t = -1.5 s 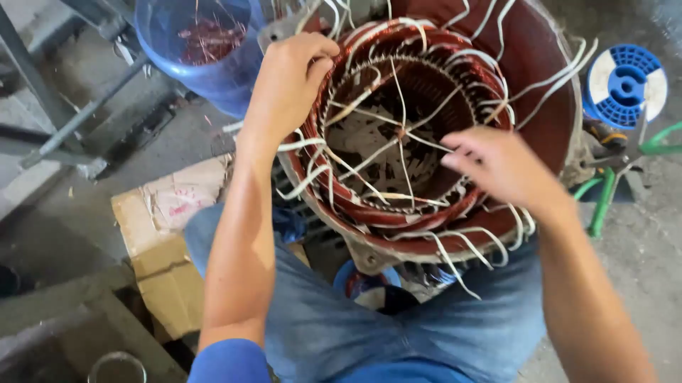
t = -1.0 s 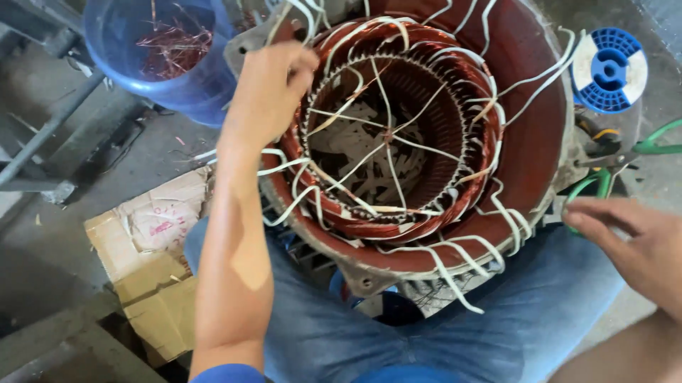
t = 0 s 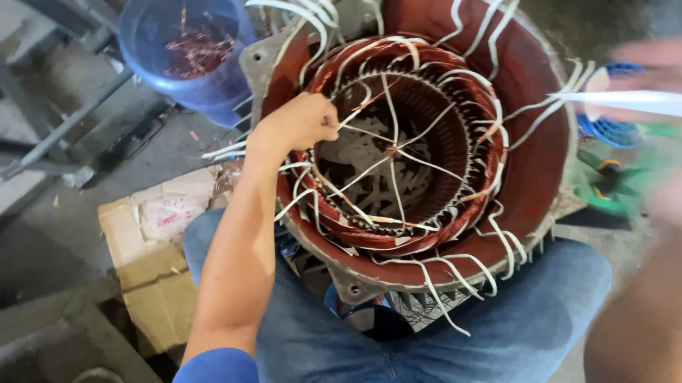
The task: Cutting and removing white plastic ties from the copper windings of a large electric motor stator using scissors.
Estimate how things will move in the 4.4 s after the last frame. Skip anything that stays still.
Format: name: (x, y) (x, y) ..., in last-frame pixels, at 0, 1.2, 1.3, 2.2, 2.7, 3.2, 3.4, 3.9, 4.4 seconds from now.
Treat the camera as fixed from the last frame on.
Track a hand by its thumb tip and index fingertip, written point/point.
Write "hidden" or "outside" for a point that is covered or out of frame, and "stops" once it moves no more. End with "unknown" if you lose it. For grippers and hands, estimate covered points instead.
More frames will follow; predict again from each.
green-handled scissors: (652, 117) (367, 93) (366, 91) (383, 82) (368, 96) (374, 90) (386, 79) (420, 53) (392, 92)
left hand: (329, 138)/(331, 131) (328, 55)/(342, 62) (329, 55)/(342, 65) (302, 46)/(321, 63) (306, 45)/(328, 44) (309, 42)/(333, 43) (351, 65)/(359, 46) (362, 91)/(368, 89) (355, 43)/(353, 64)
right hand: (601, 158)/(606, 104) (353, 86)/(347, 70) (354, 85)/(348, 73) (371, 72)/(368, 69) (357, 93)/(354, 93) (361, 91)/(359, 90) (375, 74)/(371, 71) (406, 58)/(402, 47) (384, 83)/(377, 64)

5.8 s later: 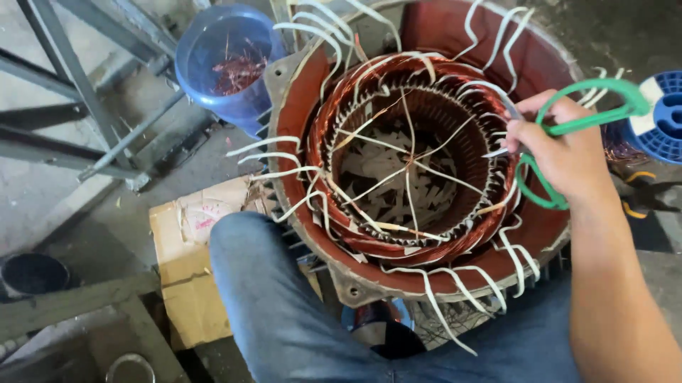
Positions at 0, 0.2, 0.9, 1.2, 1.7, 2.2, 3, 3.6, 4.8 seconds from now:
green-handled scissors: (538, 134) (544, 136) (540, 140) (528, 137) (501, 152) (423, 94) (431, 111) (422, 110) (417, 111)
left hand: (411, 149)/(408, 152) (426, 168)/(425, 166) (492, 331)/(516, 305) (481, 369)/(525, 342) (361, 79)/(374, 97) (371, 76)/(389, 100) (388, 93)/(397, 87) (378, 80)/(392, 57) (381, 88)/(393, 67)
right hand: (517, 130)/(514, 117) (529, 123)/(532, 109) (525, 122)/(533, 105) (514, 118)/(515, 106) (486, 135)/(481, 119) (391, 74)/(402, 66) (405, 94)/(410, 77) (409, 85)/(400, 67) (408, 96)/(396, 69)

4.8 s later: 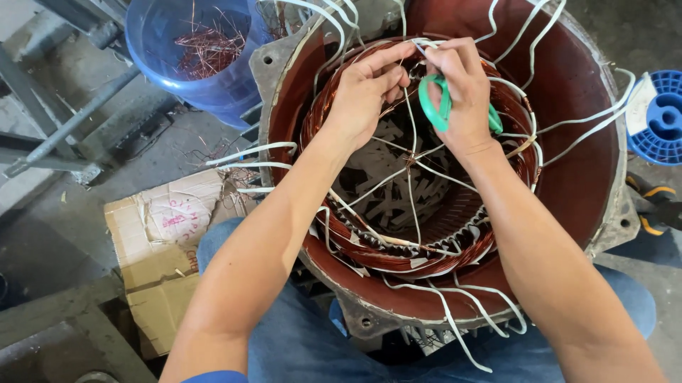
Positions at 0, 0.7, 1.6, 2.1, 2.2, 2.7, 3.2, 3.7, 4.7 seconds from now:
green-handled scissors: (441, 102) (441, 99) (432, 111) (428, 110) (434, 105) (456, 83) (491, 66) (466, 120) (465, 133)
left hand: (398, 73)/(412, 49) (398, 73)/(411, 46) (396, 69)/(407, 51) (398, 72)/(408, 59) (400, 72)/(409, 56) (401, 71)/(411, 59) (399, 74)/(405, 64) (393, 118)/(398, 128) (409, 112)/(411, 86)
right hand: (430, 84)/(423, 53) (428, 73)/(420, 52) (419, 92)/(413, 63) (420, 89)/(409, 54) (428, 83)/(416, 61) (444, 63)/(448, 37) (480, 58)/(482, 45) (427, 111)/(428, 105) (424, 129)/(418, 124)

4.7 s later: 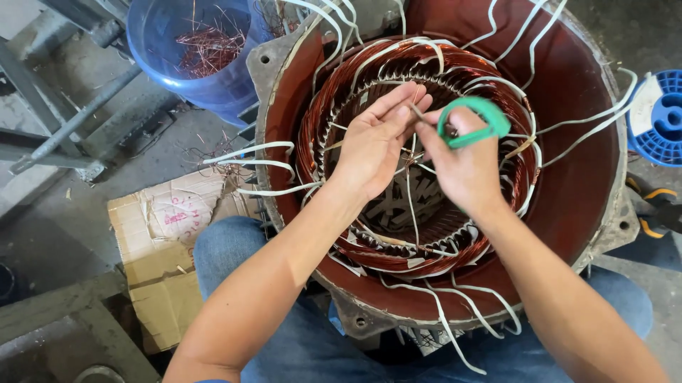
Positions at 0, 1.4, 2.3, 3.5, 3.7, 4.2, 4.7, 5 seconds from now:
green-handled scissors: (462, 130) (469, 128) (492, 150) (464, 181) (462, 169) (501, 134) (463, 138) (496, 123)
left hand: (406, 109)/(409, 82) (421, 146)/(433, 106) (425, 152)/(434, 129) (414, 145)/(448, 108) (414, 143)/(448, 100) (410, 129)/(460, 68) (418, 118)/(459, 78) (433, 102)/(433, 100)
right hand: (421, 125)/(416, 121) (452, 139)/(454, 133) (472, 153)/(454, 140) (439, 157)/(441, 158) (444, 142)/(440, 149) (459, 125)/(464, 89) (450, 132)/(452, 126) (464, 106)/(465, 108)

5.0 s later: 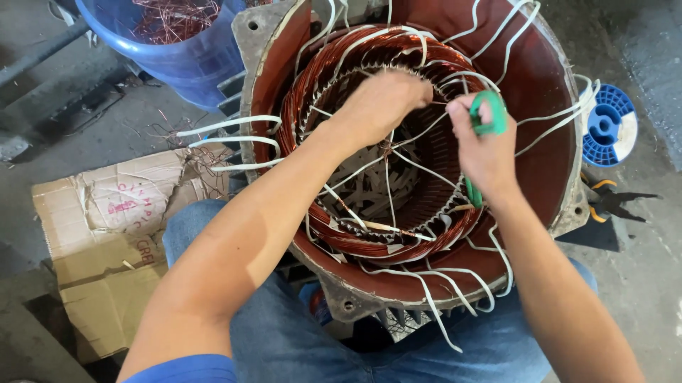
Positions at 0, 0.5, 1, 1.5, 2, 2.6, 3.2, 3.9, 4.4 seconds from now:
green-handled scissors: (482, 126) (473, 90) (432, 122) (469, 99) (443, 108) (435, 114) (427, 118) (439, 122) (449, 116)
left hand: (423, 102)/(422, 101) (394, 64)/(416, 46) (403, 79)/(423, 63) (398, 73)/(418, 62) (398, 71)/(420, 62) (398, 74)/(419, 63) (399, 73)/(415, 68) (400, 79)/(419, 69) (398, 70)/(416, 57)
right hand: (454, 108)/(455, 110) (447, 73)/(461, 50) (421, 103)/(422, 84) (459, 72)/(464, 68) (432, 89)/(436, 66) (423, 93)/(422, 72) (422, 92)/(416, 82) (434, 96)/(440, 84) (445, 93)/(445, 70)

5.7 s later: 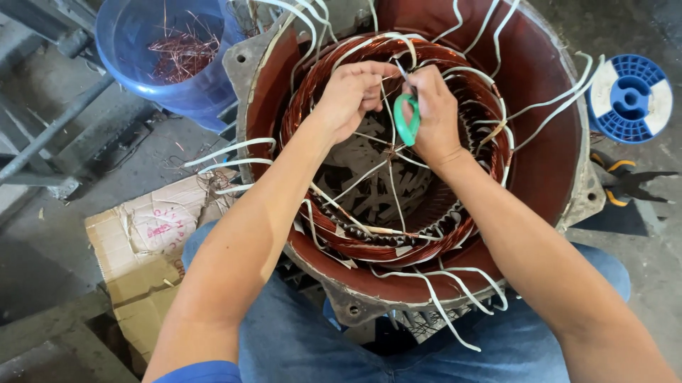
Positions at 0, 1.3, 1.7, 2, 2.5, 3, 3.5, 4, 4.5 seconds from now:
green-handled scissors: (409, 117) (476, 90) (469, 91) (470, 91) (408, 132) (411, 121) (415, 119) (404, 140) (401, 143)
left hand: (377, 79)/(397, 72) (398, 71)/(411, 62) (389, 88)/(375, 83) (332, 94)/(342, 106) (355, 96)/(363, 89) (360, 95)/(358, 78) (361, 92)/(363, 87) (358, 79)/(362, 88) (369, 84)/(372, 87)
right hand: (406, 101)/(405, 79) (447, 64)/(454, 66) (439, 64)/(447, 68) (440, 62)/(447, 67) (380, 111)/(379, 112) (380, 107)/(383, 107) (383, 105)/(389, 112) (377, 107)/(379, 109) (378, 104)/(378, 108)

